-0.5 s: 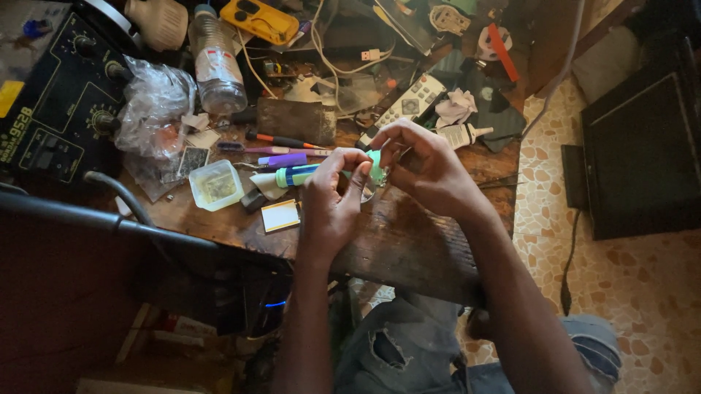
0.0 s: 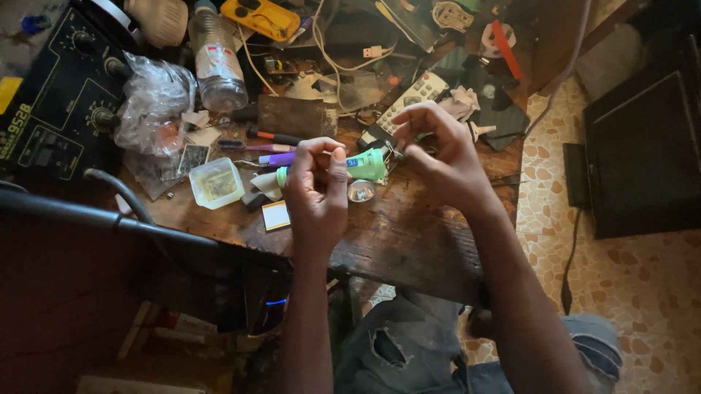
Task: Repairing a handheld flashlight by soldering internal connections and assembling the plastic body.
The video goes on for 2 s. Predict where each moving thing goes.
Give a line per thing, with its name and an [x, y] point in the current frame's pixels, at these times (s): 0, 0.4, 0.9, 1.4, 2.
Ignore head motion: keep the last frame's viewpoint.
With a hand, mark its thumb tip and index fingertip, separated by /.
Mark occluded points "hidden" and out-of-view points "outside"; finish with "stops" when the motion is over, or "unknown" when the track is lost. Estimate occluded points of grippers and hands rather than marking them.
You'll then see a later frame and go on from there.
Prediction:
green and blue flashlight body: [332, 170] [332, 170] [332, 170] [326, 168] [334, 110]
small circuit board with wires: [399, 152] [410, 145] [404, 144] [390, 149] [372, 156]
silver flashlight reflector: [360, 192] [360, 192] [360, 192] [360, 192] [353, 170]
left hand: [337, 152]/[342, 148] [326, 155]/[330, 147] [284, 153]/[288, 146] [303, 152]/[303, 149] [316, 157]/[319, 154]
right hand: [404, 151]/[394, 124] [425, 125]/[419, 113] [416, 130]/[407, 121] [373, 179]/[354, 143] [387, 142]/[379, 123]

